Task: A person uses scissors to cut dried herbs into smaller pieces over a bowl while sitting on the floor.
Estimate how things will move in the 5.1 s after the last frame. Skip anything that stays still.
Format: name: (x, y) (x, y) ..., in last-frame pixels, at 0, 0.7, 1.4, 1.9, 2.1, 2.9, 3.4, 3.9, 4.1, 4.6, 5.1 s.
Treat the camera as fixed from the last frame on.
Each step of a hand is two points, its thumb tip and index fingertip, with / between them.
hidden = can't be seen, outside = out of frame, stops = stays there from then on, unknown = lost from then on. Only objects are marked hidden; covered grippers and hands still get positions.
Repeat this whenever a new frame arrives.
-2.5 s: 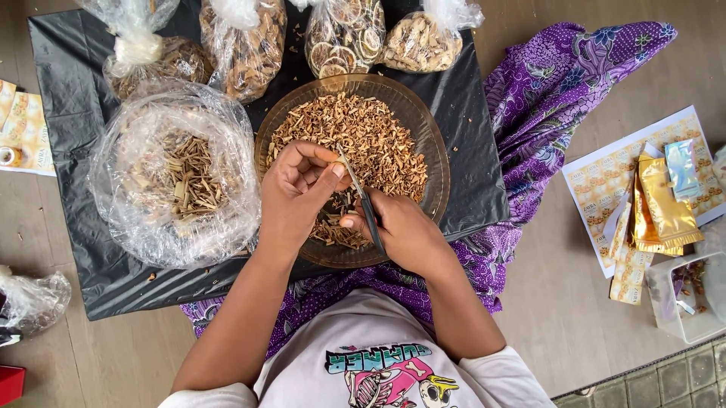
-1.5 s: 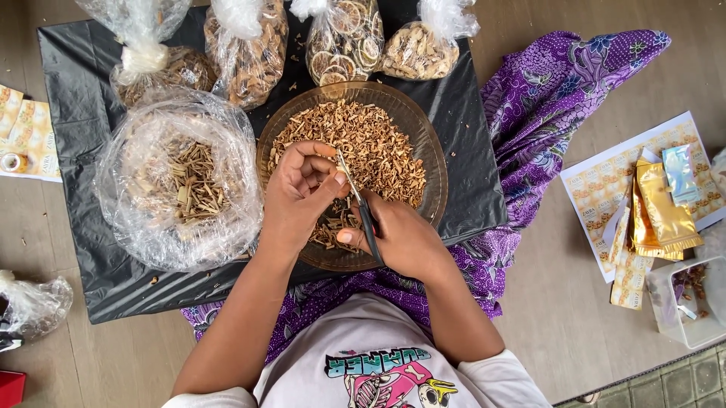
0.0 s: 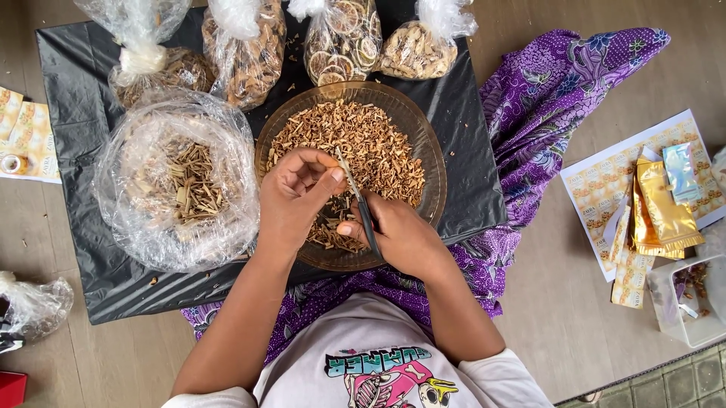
black-handled scissors: (360, 199) (359, 199) (360, 198) (358, 199) (359, 199) (359, 200) (357, 200) (356, 200) (355, 200) (358, 196) (387, 183)
left hand: (340, 174)/(334, 165) (340, 171)/(335, 164) (340, 171)/(337, 164) (335, 166)/(323, 164) (332, 167)/(319, 166) (332, 166)/(311, 178) (330, 163)/(309, 178) (322, 161)/(303, 176) (321, 160)/(302, 175) (329, 162)/(313, 170) (348, 171)/(348, 160)
right hand: (343, 225)/(357, 222) (344, 225)/(360, 224) (347, 222)/(360, 223) (340, 231)/(357, 222) (344, 224)/(361, 224) (341, 231)/(358, 223) (340, 232)/(358, 217) (337, 232)/(357, 211) (337, 234)/(357, 214) (346, 219)/(364, 225) (359, 205)/(364, 202)

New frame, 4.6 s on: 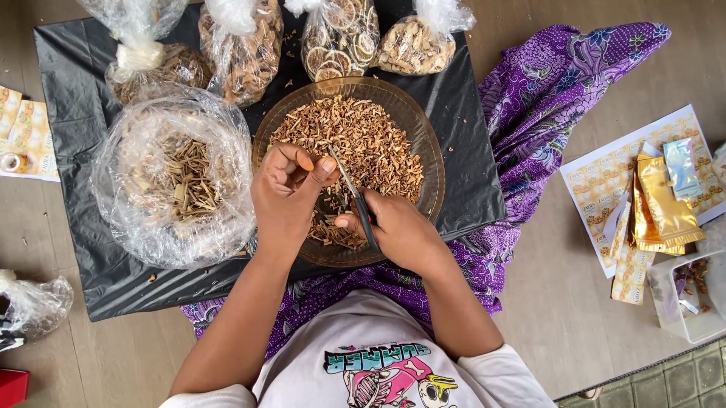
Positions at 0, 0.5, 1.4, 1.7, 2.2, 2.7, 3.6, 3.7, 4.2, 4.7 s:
black-handled scissors: (356, 195) (385, 182) (415, 174) (414, 173) (400, 170) (396, 176) (397, 182) (396, 182) (395, 181) (362, 194)
dried herb piece: hidden hidden hidden hidden (355, 182) (363, 185) (364, 192) (362, 191) (359, 183) (343, 167)
left hand: (327, 160)/(311, 169) (345, 170)/(346, 159) (368, 230)/(370, 219) (357, 222)/(365, 221) (342, 184)/(352, 179) (352, 193)/(358, 182) (352, 198)/(357, 194) (352, 197)/(357, 195) (345, 179)/(353, 183) (335, 167)/(345, 167)
right hand: (344, 218)/(362, 224) (357, 204)/(362, 201) (390, 186)/(388, 192) (388, 185)/(387, 189) (370, 185)/(373, 181) (365, 187)/(367, 182) (367, 199)/(367, 192) (367, 198)/(367, 192) (364, 198)/(365, 185) (330, 228)/(358, 188)

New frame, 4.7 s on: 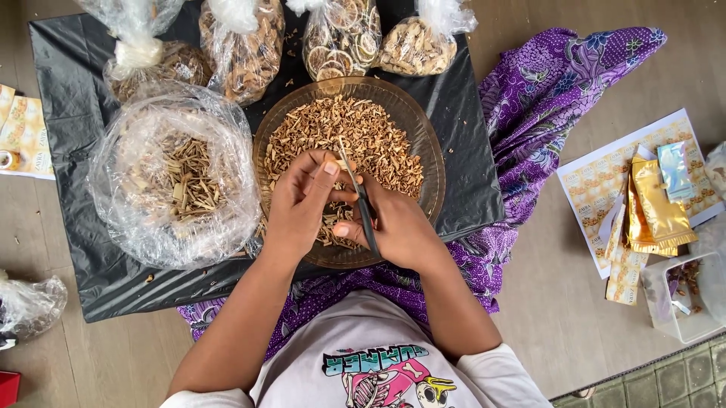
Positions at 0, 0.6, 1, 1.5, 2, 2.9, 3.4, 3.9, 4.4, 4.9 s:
left hand: (333, 165)/(343, 165) (336, 171)/(339, 173) (330, 166)/(331, 168) (328, 164)/(328, 167) stops
right hand: (328, 226)/(356, 186) (333, 226)/(356, 188) (331, 229)/(346, 206) (327, 230)/(344, 214) (337, 219)/(354, 226) (339, 216)/(356, 224) (338, 219)/(353, 225) (331, 224)/(345, 216) (332, 221)/(346, 220) (338, 219)/(355, 225)

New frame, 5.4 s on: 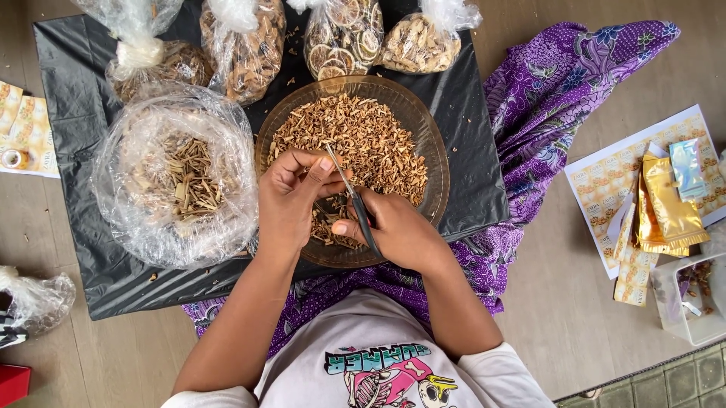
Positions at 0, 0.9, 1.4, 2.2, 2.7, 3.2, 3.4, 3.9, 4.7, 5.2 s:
black-handled scissors: (352, 193) (374, 174) (400, 165) (402, 163) (400, 167) (412, 172) stops
dried herb piece: hidden hidden hidden hidden (369, 176) (373, 192) (372, 197) (372, 193) stops
left hand: (328, 160)/(328, 165) (319, 154)/(322, 131) (331, 211)/(343, 213) (358, 230)/(359, 227) (363, 180)/(360, 174) (372, 202)/(369, 179) (367, 203)/(366, 179) (366, 199)/(369, 169) (359, 173)/(366, 189) (369, 180)/(360, 192)
right hand: (339, 223)/(356, 222) (351, 199)/(373, 188) (377, 181)/(394, 175) (374, 179)/(393, 173) (368, 184)/(374, 175) (378, 193)/(377, 187) (380, 199)/(377, 191) (380, 196)/(377, 191) (375, 194)/(376, 189) (378, 189)/(380, 183)

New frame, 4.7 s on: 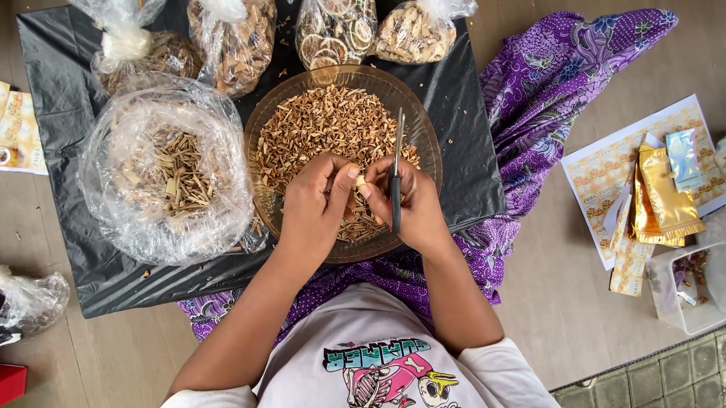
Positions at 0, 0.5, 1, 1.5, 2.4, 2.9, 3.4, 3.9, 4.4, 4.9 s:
black-handled scissors: (396, 171) (401, 169) (400, 169) (356, 184) (355, 183) (354, 184) stops
dried herb piece: (360, 180) (362, 184) (360, 183) (340, 153) (334, 148) (332, 148) (331, 146) stops
left hand: (347, 166)/(355, 183) (358, 173)/(349, 185) (350, 176)/(357, 178) (324, 154)/(330, 160) (323, 150)/(327, 160) (320, 149)/(323, 159) stops
right hand: (365, 187)/(366, 182) (368, 182)/(370, 176) (367, 175)/(368, 170) (331, 215)/(354, 172) (341, 205)/(353, 216) (342, 209)/(355, 219) (342, 209)/(351, 216) stops

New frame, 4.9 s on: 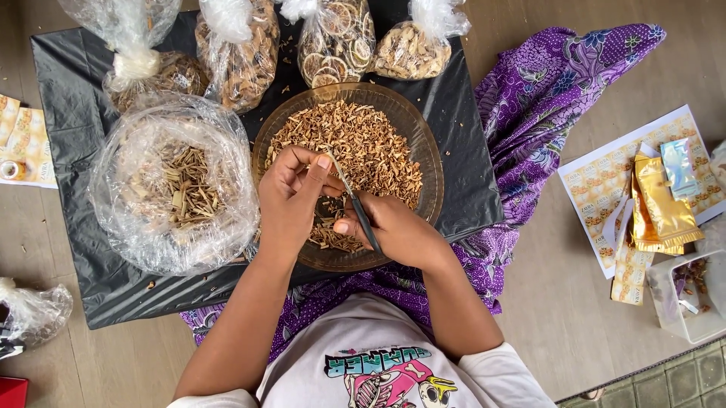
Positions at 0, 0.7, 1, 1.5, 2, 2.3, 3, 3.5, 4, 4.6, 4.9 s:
black-handled scissors: (352, 196) (352, 196) (353, 196) (352, 197) (351, 195) (352, 196) (354, 193) (376, 173) (395, 167) (401, 160) (380, 169)
left hand: (323, 160)/(326, 168) (323, 161)/(326, 170) (323, 160)/(322, 166) (324, 163)/(323, 171) (323, 161)/(324, 170) (322, 159)/(323, 169) (307, 153)/(304, 142) (337, 203)/(343, 199) (374, 218)/(370, 210) (366, 215)/(368, 202) (356, 172)/(352, 163)
right hand: (340, 221)/(353, 228) (344, 219)/(358, 230) (341, 220)/(355, 228) (340, 221)/(355, 230) (341, 218)/(357, 229) (341, 218)/(355, 228) (340, 209)/(359, 227) (369, 205)/(375, 178) (374, 189)/(380, 176) (375, 182)/(382, 175) (353, 198)/(360, 187)

